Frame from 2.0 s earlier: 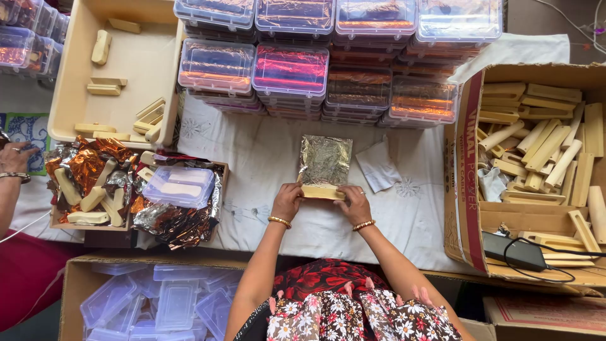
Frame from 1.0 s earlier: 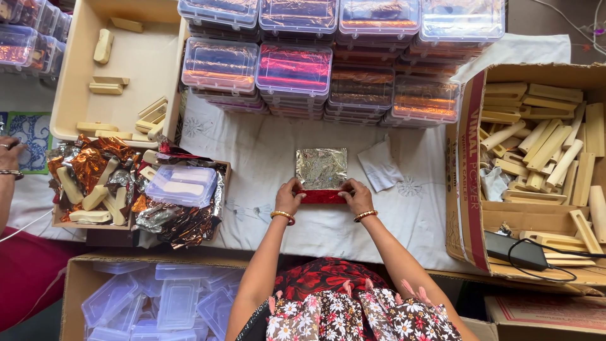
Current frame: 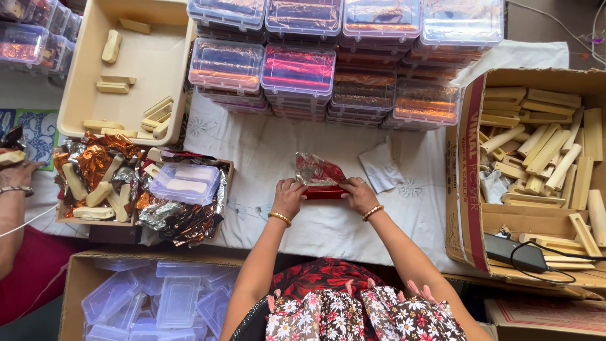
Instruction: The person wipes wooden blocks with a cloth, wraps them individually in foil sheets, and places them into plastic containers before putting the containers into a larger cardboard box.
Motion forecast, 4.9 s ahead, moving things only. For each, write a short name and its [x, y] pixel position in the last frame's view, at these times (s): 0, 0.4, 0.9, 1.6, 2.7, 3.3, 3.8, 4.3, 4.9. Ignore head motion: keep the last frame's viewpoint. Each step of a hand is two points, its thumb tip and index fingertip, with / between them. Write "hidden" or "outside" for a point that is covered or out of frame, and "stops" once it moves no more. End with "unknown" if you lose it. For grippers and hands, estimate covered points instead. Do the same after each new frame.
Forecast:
left hand: [305, 197]/[306, 187] [303, 192]/[304, 185] [311, 202]/[303, 191] [307, 200]/[315, 189] [303, 185]/[310, 178] [317, 188]/[319, 178] [315, 187]/[314, 172] [314, 183]/[314, 174] [315, 176]/[314, 172]
right hand: [342, 196]/[340, 183] [342, 189]/[343, 182] [340, 188]/[342, 176] [342, 188]/[335, 183] [340, 179]/[338, 172] [328, 166]/[322, 150] [330, 174]/[326, 173] [332, 180]/[328, 170] [336, 172]/[334, 167]

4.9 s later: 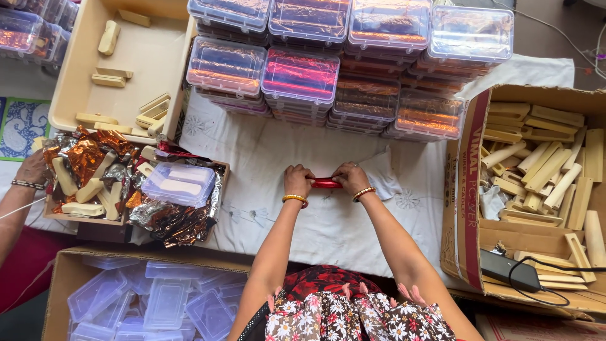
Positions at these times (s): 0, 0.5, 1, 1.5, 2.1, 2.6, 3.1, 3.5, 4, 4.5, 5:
red and silver foil sheet: [325, 183] [324, 183] [324, 184] [318, 187] [329, 191] [343, 185] [343, 191] [361, 228] [334, 227] [342, 208] [348, 211]
left hand: [314, 181]/[313, 178] [311, 178]/[313, 178] [306, 187]/[314, 180] [309, 191]/[306, 186] [322, 197]/[328, 187] [329, 192]/[334, 180] [331, 197]/[335, 186] [348, 229]/[356, 224] [323, 235]/[322, 220] [237, 286]/[219, 269] [212, 273]/[200, 281]
right hand: [335, 178]/[334, 173] [335, 191]/[335, 181] [337, 188]/[334, 180] [333, 193]/[329, 186] [338, 196]/[333, 191] [418, 310]/[414, 301] [399, 325]/[398, 314] [367, 250]/[374, 222] [352, 235]/[350, 228] [355, 219]/[357, 211] [361, 222]/[361, 214]

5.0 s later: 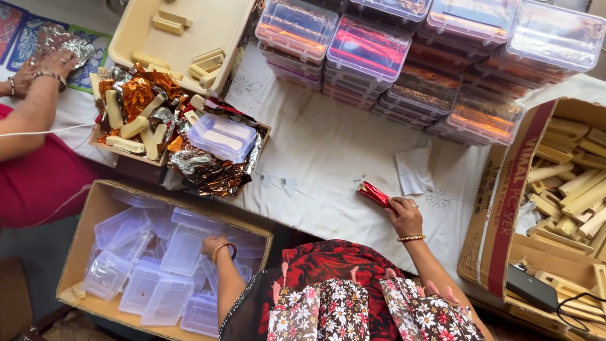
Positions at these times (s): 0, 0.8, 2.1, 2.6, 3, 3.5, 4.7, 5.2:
red and silver foil sheet: [375, 195] [390, 187] [408, 195] [375, 192] [380, 176] [390, 193] [353, 180] [353, 182]
clear plastic container with hinged lid: hidden [286, 187] [370, 174] [369, 171] [361, 160] [370, 165] [368, 171] [363, 173]
left hand: [226, 231]/[213, 236] [253, 197]/[249, 161] [342, 189]/[344, 170] [345, 174]/[340, 157] [344, 170]/[326, 154] [349, 163]/[354, 150] [349, 156]/[353, 133] [341, 189]/[346, 180]
right hand: [386, 208]/[388, 200] [394, 200]/[400, 192] [406, 205]/[417, 199] [376, 203]/[380, 193] [382, 185]/[387, 176] [395, 205]/[402, 198] [363, 184]/[362, 176] [362, 180]/[361, 177]

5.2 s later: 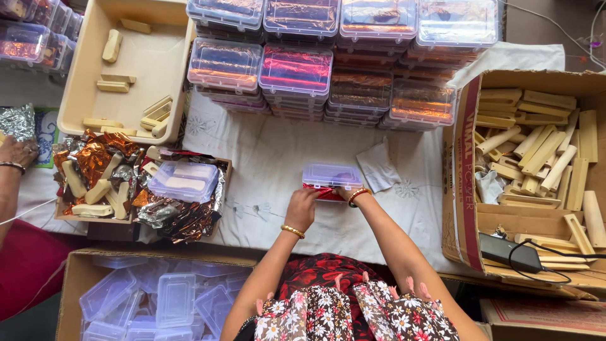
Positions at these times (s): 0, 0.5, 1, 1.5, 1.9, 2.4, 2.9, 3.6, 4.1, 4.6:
red and silver foil sheet: [322, 192] [329, 192] [329, 195] [328, 197] [328, 196] [293, 172] [284, 159] [256, 139] stops
clear plastic container with hinged lid: [331, 182] [332, 182] [330, 181] [330, 182] [329, 186] [292, 164] [284, 149] [257, 132] stops
left hand: [312, 202]/[315, 192] [317, 193]/[320, 185] [312, 193]/[316, 188] [309, 196]/[315, 186] [299, 201]/[295, 188] [273, 185]/[262, 183] [272, 163]/[256, 170] [291, 199]/[289, 191] [209, 199]/[216, 202] [219, 205]/[213, 206]
right hand: [333, 188]/[333, 185] [334, 184]/[339, 179] [335, 206]/[334, 187] [339, 204]/[338, 189] [348, 205]/[360, 189] [316, 194]/[324, 166] [370, 204]/[373, 187] [366, 194]/[365, 179] [360, 189]/[364, 173] [365, 191]/[368, 176]

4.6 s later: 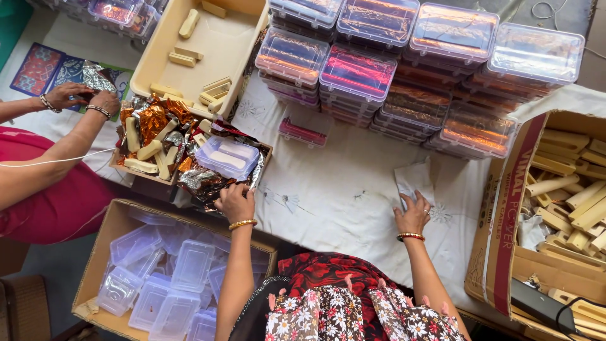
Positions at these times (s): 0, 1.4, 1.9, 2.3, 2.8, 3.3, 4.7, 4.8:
small white cloth: [415, 181] [415, 181] [415, 181] [415, 181] [415, 181] [415, 181] [361, 177] [360, 176]
grooved wooden block: hidden [580, 191] [580, 191] [591, 201] [374, 209] [345, 225] [327, 205] [327, 205]
grooved wooden block: hidden [594, 198] [595, 196] outside [387, 200] [366, 199] [362, 210] [361, 211]
left hand: [253, 190]/[248, 190] [335, 200]/[325, 204] [346, 208]/[339, 210] [343, 216]/[336, 218] [345, 219]/[346, 212] [350, 221]/[327, 197] [352, 256]/[365, 234] [352, 257]/[366, 234]
right hand: [394, 209]/[400, 194] [570, 210]/[594, 211] [559, 206]/[605, 200] [578, 211]/outside [383, 223]/[393, 199] [363, 211]/[374, 197] [369, 191]/[362, 177] [366, 194]/[362, 180]

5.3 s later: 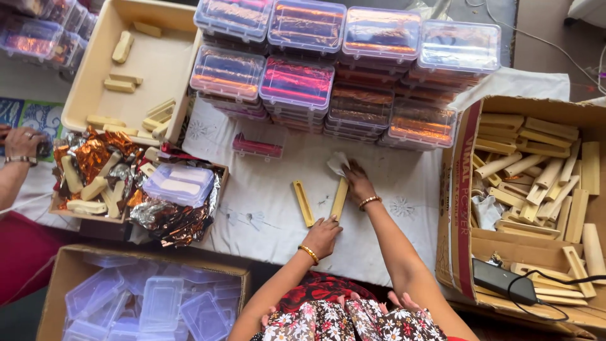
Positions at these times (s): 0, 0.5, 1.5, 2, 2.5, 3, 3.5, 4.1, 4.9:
small white cloth: [338, 164] [344, 195] [323, 190] [372, 163] [337, 165] [325, 176] [323, 189] [323, 196] [320, 184]
grooved wooden block: [339, 199] [339, 211] [313, 187] [348, 203] [331, 208] [314, 177] [307, 176] stops
left hand: [333, 238]/[342, 229] [347, 218]/[335, 194] [312, 193]/[310, 182] [344, 215]/[342, 206] [326, 188]/[334, 182] [305, 170]/[308, 159] [296, 166]/[299, 150] [290, 166]/[291, 149] [304, 173]/[301, 159]
right hand: [347, 181]/[340, 165] [346, 217]/[346, 204] [320, 214]/[320, 194] [375, 174]/[376, 162] [329, 191]/[335, 167] [321, 193]/[319, 181] [322, 214]/[320, 198] [320, 215]/[319, 206] [321, 185]/[317, 166]

